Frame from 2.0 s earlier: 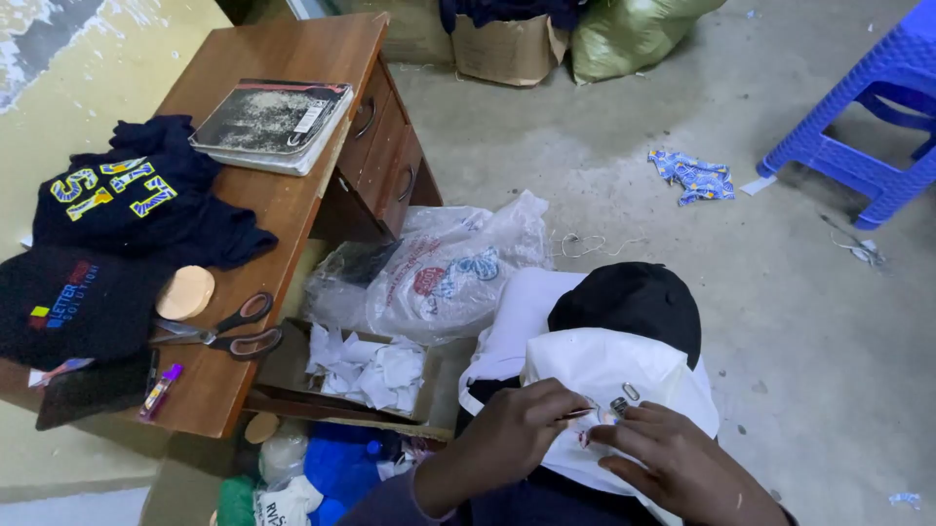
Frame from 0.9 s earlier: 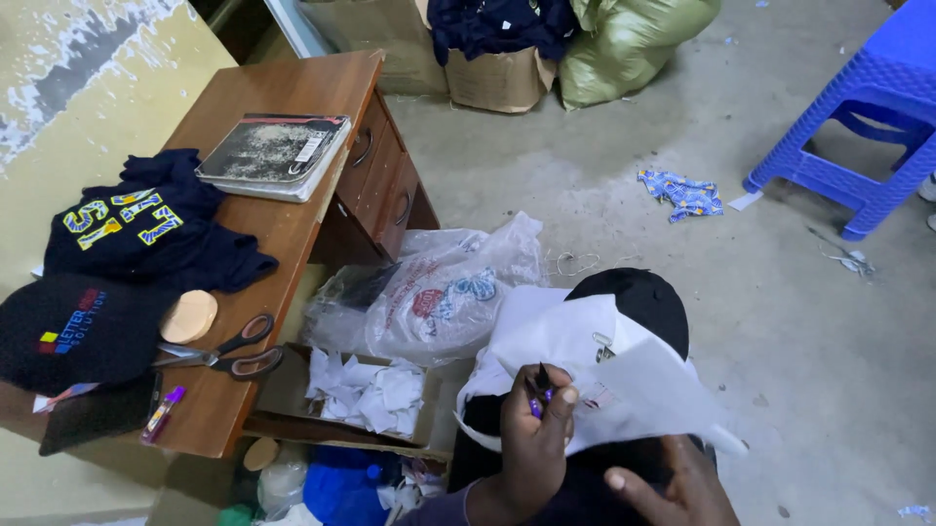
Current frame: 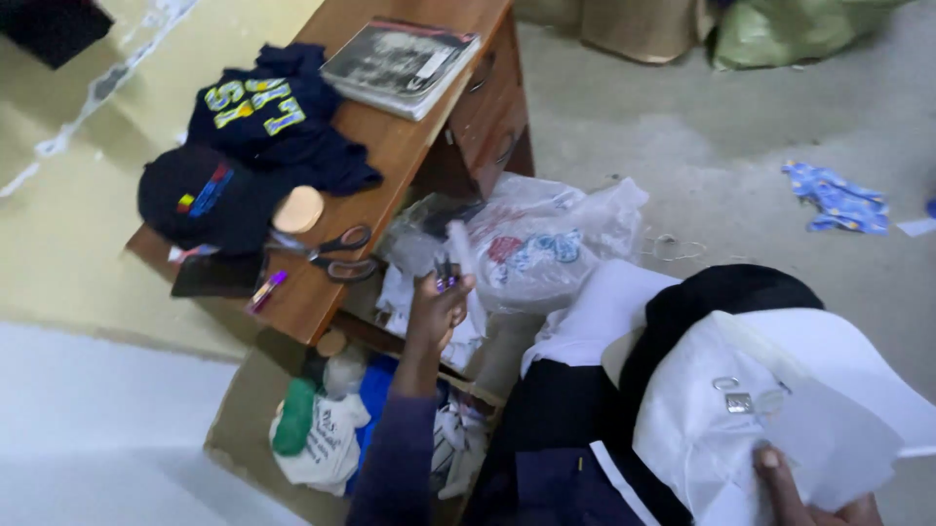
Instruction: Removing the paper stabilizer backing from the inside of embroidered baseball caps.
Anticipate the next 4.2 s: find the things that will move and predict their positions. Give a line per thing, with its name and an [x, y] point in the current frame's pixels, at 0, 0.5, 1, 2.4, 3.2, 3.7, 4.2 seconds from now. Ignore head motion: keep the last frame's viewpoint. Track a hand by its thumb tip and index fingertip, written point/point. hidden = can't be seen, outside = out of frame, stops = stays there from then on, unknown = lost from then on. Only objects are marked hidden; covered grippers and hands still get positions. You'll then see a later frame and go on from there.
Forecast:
white embroidered baseball cap: [760, 402] [729, 363] [710, 339] [709, 379] [709, 365] [749, 393] [731, 382]
purple thread snips: [446, 276] hidden hidden [298, 301] stops
white stabilizer paper sheet: [826, 438] [775, 407] [745, 388] [757, 444] [768, 432] [721, 455] [630, 413]
left hand: [470, 277]/[458, 281] [419, 306]/[416, 307] [303, 296]/[281, 281] [666, 431]/[633, 429] [666, 477]/[647, 463] [624, 422]/[644, 414] [639, 409]/[637, 427]

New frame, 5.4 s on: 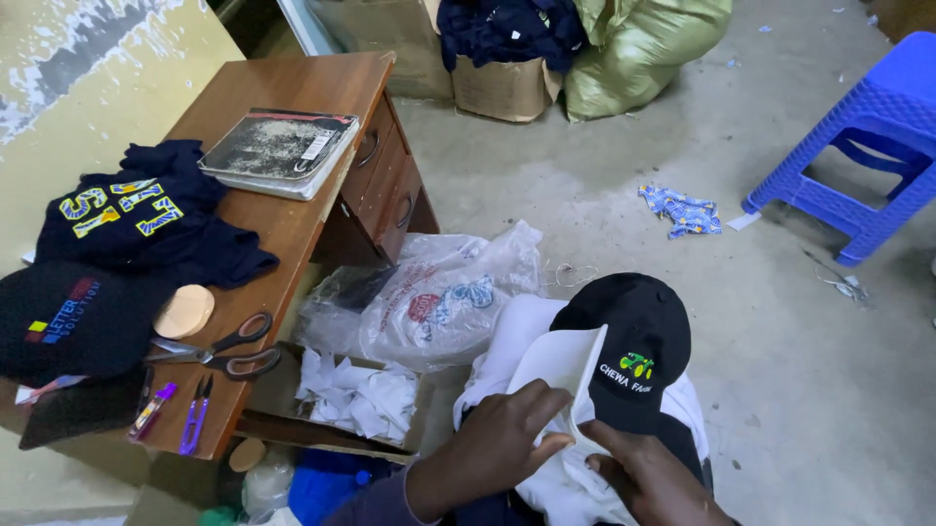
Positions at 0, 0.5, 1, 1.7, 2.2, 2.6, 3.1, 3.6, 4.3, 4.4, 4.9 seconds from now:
white embroidered baseball cap: [570, 409] [552, 409] [558, 409] [543, 411] [582, 419] [574, 413] [639, 358] [589, 401] [586, 402] [591, 404] [598, 409]
left hand: [571, 448]/[570, 403] [582, 477]/[559, 465] [576, 468]/[559, 463] [556, 471]/[537, 479] [364, 358]/[372, 361] [359, 363]/[354, 370] [510, 410]/[499, 367] [504, 395]/[517, 399] [595, 448]/[591, 422] [566, 443]/[582, 435] [564, 443]/[567, 403]
right hand: [583, 464]/[570, 436] [584, 472]/[577, 449] [576, 457]/[608, 470] [596, 432]/[591, 433] [621, 454]/[601, 439] [615, 429]/[600, 413] [614, 401]/[634, 352] [584, 466]/[581, 494] [584, 404]/[576, 421] [584, 407]/[578, 426] [580, 423]/[563, 402]

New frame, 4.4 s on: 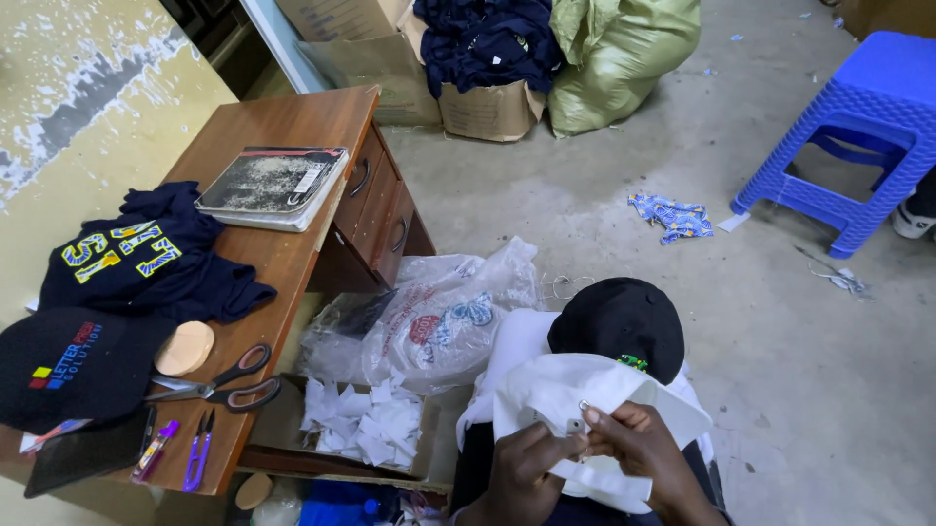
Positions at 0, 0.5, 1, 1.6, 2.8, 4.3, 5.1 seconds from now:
left hand: [565, 447]/[579, 437] [562, 446]/[564, 407] [523, 426]/[535, 426] [558, 430]/[554, 423] [532, 424]/[534, 426] [571, 497]/[556, 455] [562, 444]/[564, 457]
right hand: [583, 411]/[578, 430] [580, 428]/[562, 408] [583, 421]/[579, 397] [585, 420]/[583, 414] [589, 416]/[586, 400] [576, 430]/[572, 404] [577, 433]/[576, 425]

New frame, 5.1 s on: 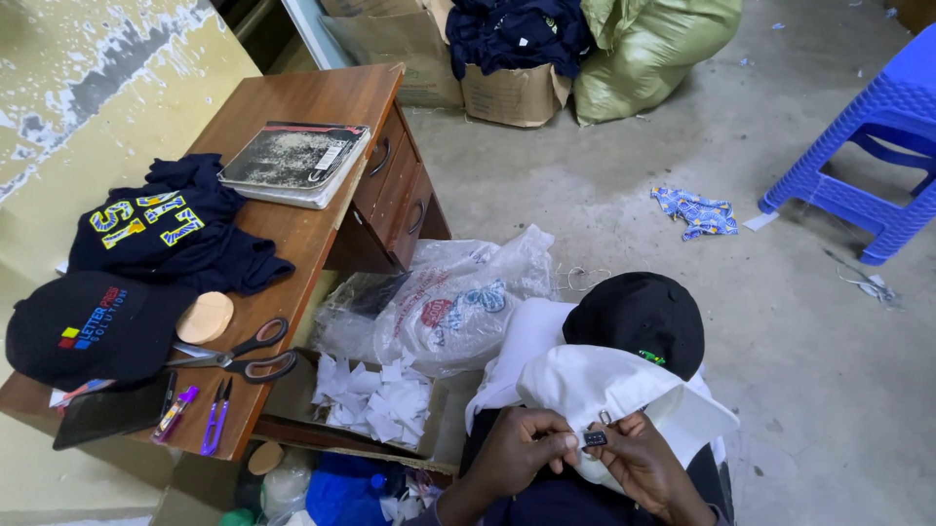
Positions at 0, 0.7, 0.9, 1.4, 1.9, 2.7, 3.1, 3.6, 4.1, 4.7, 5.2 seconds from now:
white embroidered baseball cap: [614, 400] [616, 412] [618, 409] [617, 407] [614, 411] [607, 412] [617, 418] [622, 412] [626, 407] [626, 412] [583, 427]
left hand: [578, 435]/[579, 449] [587, 455]/[575, 442] [577, 456]/[575, 447] [575, 443]/[557, 460] [590, 447]/[594, 448] [576, 451]/[566, 450] [579, 461]/[569, 442] [587, 432]/[564, 419] [590, 440]/[570, 410] [589, 439]/[576, 430] [504, 358]/[517, 348]
right hand: [591, 425]/[591, 417] [586, 447]/[579, 415] [588, 437]/[586, 427] [583, 439]/[578, 423] [570, 457]/[578, 452] [596, 451]/[597, 429] [592, 462]/[597, 428] [591, 451]/[598, 413] [618, 419]/[613, 395] [608, 418]/[608, 424] [647, 440]/[630, 396]

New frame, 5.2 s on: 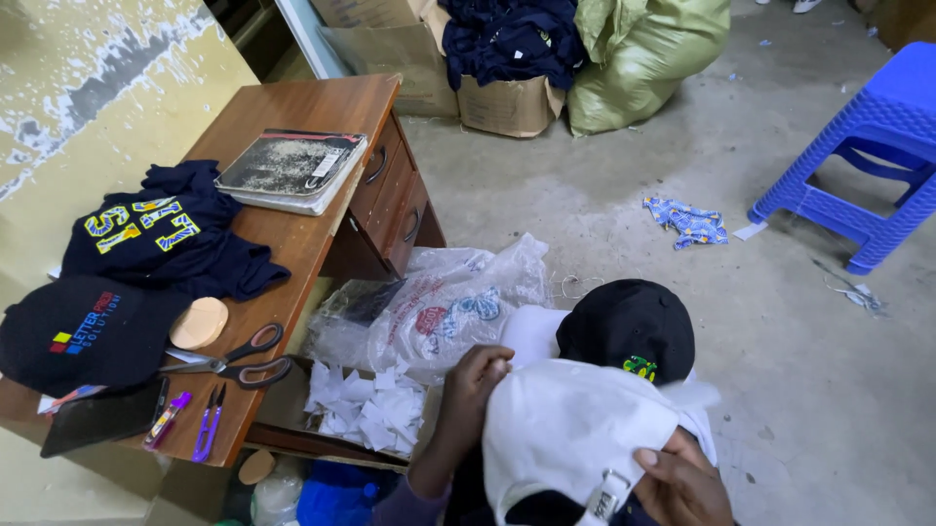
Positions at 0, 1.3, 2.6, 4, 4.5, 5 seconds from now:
white embroidered baseball cap: [578, 431] [556, 414] [574, 458] [564, 479] [573, 496] [587, 419]
left hand: [499, 362]/[512, 353] [495, 376]/[487, 358] [518, 497]/[518, 481] [519, 477]/[478, 469] outside/[546, 511] [522, 342]/[510, 361]
right hand: [640, 443]/[623, 400] [575, 499]/[609, 490] [620, 414]/[616, 388] [613, 488]/[600, 471] [606, 480]/[626, 485] [631, 386]/[622, 388]

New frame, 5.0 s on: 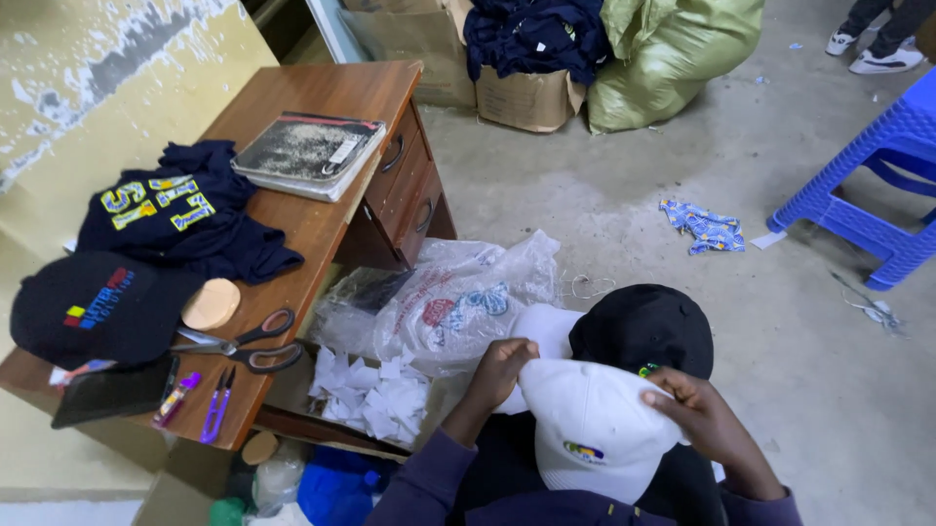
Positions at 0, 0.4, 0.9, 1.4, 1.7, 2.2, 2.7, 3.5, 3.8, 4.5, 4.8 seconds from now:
white embroidered baseball cap: [597, 427] [607, 419] [604, 421] [599, 419] [598, 418] [314, 254] [290, 249] stops
black Chewa Farm cap: [645, 333] [645, 333] [645, 333] [645, 333] [645, 333] [645, 333] [645, 333] [664, 376] [675, 368] [690, 403] [597, 394]
left hand: [537, 346]/[524, 364] [543, 357]/[549, 353] [549, 332]/[550, 343] [526, 361]/[539, 355] [540, 442]/[546, 419] [333, 318]/[319, 296] [411, 313]/[415, 313] [587, 405]/[575, 400] [565, 386]/[577, 365] [533, 399]/[541, 406] [367, 378]/[380, 364]
right hand: [646, 397]/[636, 399] [675, 368]/[665, 385] [669, 374]/[665, 387] [671, 401]/[674, 411] [673, 413]/[667, 395] unknown

